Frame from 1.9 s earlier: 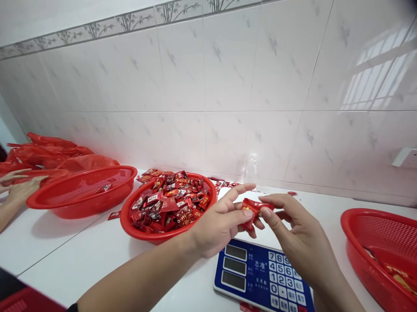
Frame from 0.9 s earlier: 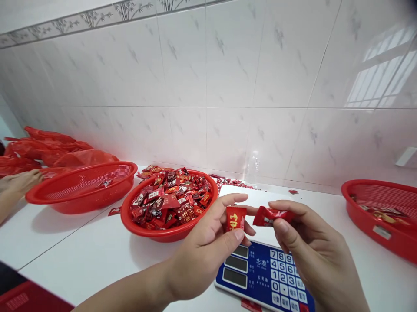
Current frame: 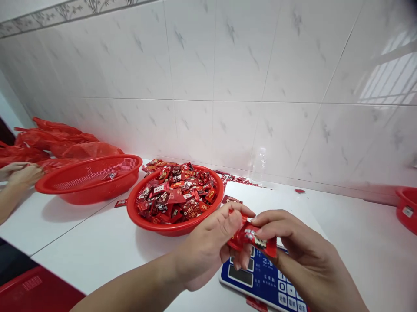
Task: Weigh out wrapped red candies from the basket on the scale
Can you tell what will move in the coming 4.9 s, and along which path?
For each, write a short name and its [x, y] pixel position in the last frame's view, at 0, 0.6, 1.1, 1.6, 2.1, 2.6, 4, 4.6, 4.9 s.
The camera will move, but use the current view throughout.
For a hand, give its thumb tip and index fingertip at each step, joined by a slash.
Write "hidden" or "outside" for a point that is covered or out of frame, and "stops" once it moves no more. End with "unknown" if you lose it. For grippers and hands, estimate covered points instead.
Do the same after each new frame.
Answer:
red candy with gold lettering: [237, 237] [222, 228] [171, 213] [126, 196] [88, 182] stops
shiny red candy with dark print: [259, 240] [247, 237] hidden hidden hidden hidden hidden hidden hidden
handful of red wrapped candies: hidden hidden hidden hidden hidden [205, 183] [253, 205] [256, 201] [251, 207]
left hand: [243, 215]/[251, 218] [248, 252]/[244, 215] [181, 200]/[180, 198] [135, 159]/[132, 160] [212, 209]/[214, 189] [206, 188]/[206, 187] [265, 212]/[253, 193] [266, 215]/[259, 199] [236, 184]/[238, 182]
right hand: [266, 242]/[259, 242] [257, 240]/[254, 217] unknown

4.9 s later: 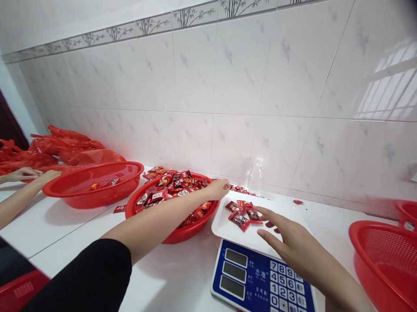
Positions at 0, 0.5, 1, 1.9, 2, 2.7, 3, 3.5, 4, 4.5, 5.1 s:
handful of red wrapped candies: [244, 215] [244, 215] [244, 215] [244, 215] [244, 215] [244, 215] [244, 215] [244, 215] [241, 213] [236, 214] [274, 190]
left hand: [233, 194]/[235, 192] [206, 211]/[212, 198] [203, 206]/[211, 205] [260, 222]/[257, 209] [263, 225]/[260, 211] [203, 202]/[201, 204] [199, 204]/[197, 206] [195, 188]/[202, 189] [230, 273]/[227, 263] [224, 284]/[227, 273] [226, 283]/[228, 271]
right hand: [261, 228]/[252, 209] [261, 228]/[251, 210] [264, 227]/[257, 209] [269, 223]/[261, 205] [270, 223]/[261, 206] [268, 222]/[262, 205] [269, 223]/[262, 206] [268, 224]/[261, 206] [236, 228]/[239, 203] [231, 220]/[232, 210] [263, 189]/[265, 186]

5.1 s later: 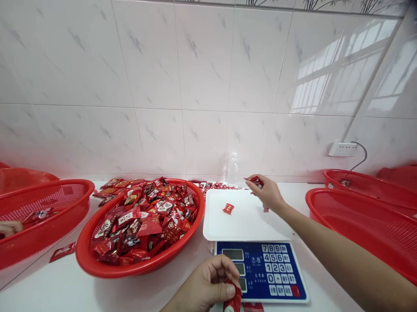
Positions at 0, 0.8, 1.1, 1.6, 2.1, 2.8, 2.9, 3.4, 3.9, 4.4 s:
long red candy with white oval label: [232, 302] [228, 287] [227, 290] [222, 293] [228, 301] [222, 212] [227, 210] [266, 229] stops
left hand: [238, 294]/[235, 278] [231, 269]/[226, 264] [231, 269]/[225, 263] [234, 276]/[227, 268] [240, 280]/[233, 270] [242, 281]/[239, 279] [238, 274]/[234, 273] [184, 213]/[179, 203] [185, 212]/[186, 206] [217, 186]/[212, 185]
right hand: [246, 184]/[247, 180] [297, 195]/[294, 193] [235, 220]/[225, 210] [284, 208]/[276, 204] [268, 287]/[255, 261] [226, 213]/[228, 216] [227, 213]/[230, 217] [244, 204]/[241, 197] [261, 198]/[254, 191] [268, 195]/[259, 189]

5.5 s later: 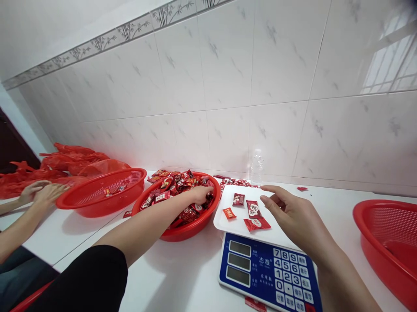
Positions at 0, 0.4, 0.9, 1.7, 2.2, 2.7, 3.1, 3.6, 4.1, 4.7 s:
left hand: [207, 205]/[212, 196] [200, 192]/[202, 192] [238, 189]/[235, 191] [209, 208]/[212, 208] [214, 190]/[214, 189] [205, 211]/[210, 209] [216, 189]/[220, 184] [241, 198]/[245, 191] [254, 202]/[251, 188] [232, 218]/[233, 207]
right hand: [264, 197]/[260, 190] [262, 198]/[259, 191] [263, 198]/[259, 191] [263, 199]/[258, 191] [261, 201]/[257, 192] [260, 201]/[256, 193] [263, 200]/[258, 191] [264, 199]/[259, 191] [267, 201]/[260, 194] [265, 232]/[253, 206]

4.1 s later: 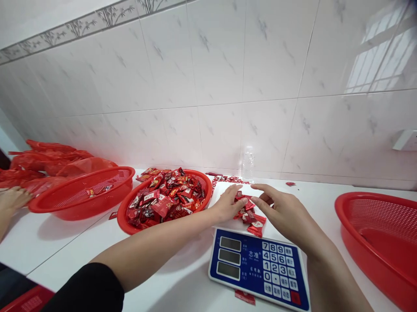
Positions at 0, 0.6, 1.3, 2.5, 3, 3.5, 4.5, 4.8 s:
long shiny red candy: hidden [251, 227] hidden [257, 207] [296, 178] [256, 192] hidden hidden
left hand: [244, 198]/[242, 185] [222, 216]/[224, 205] [229, 230]/[239, 229] [235, 211]/[234, 232] [228, 204]/[232, 197] [236, 207]/[241, 210] [224, 219]/[228, 233] [224, 219]/[226, 237]
right hand: [256, 197]/[250, 190] [255, 228]/[244, 202] [229, 242]/[214, 235] [253, 198]/[245, 212] [292, 171]/[280, 184] [246, 193]/[250, 197] [224, 218]/[234, 235] [225, 218]/[235, 234]

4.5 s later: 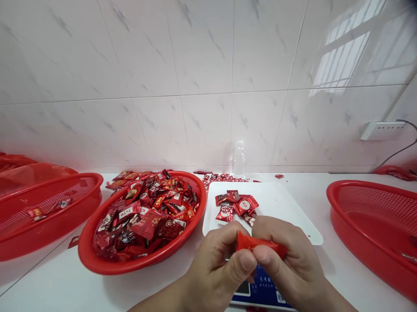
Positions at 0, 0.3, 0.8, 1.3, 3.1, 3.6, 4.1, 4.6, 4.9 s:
long orange-red candy: [261, 245] [261, 247] [258, 241] [249, 234] [249, 238] [249, 242] [249, 243] [249, 235] [252, 230]
left hand: [253, 255]/[252, 267] [250, 253]/[251, 274] [245, 234]/[252, 255] [241, 240]/[250, 232] [258, 254]/[250, 241] [255, 252]/[251, 243] [254, 252]/[250, 244] [253, 247]/[253, 235] [248, 239]/[253, 222]
right hand: [251, 251]/[261, 268] [258, 257]/[263, 268] [245, 246]/[261, 265] [253, 245]/[249, 231] [258, 246]/[251, 235] [258, 247]/[252, 238] [258, 252]/[253, 242] [259, 243]/[252, 233] [253, 241]/[246, 223]

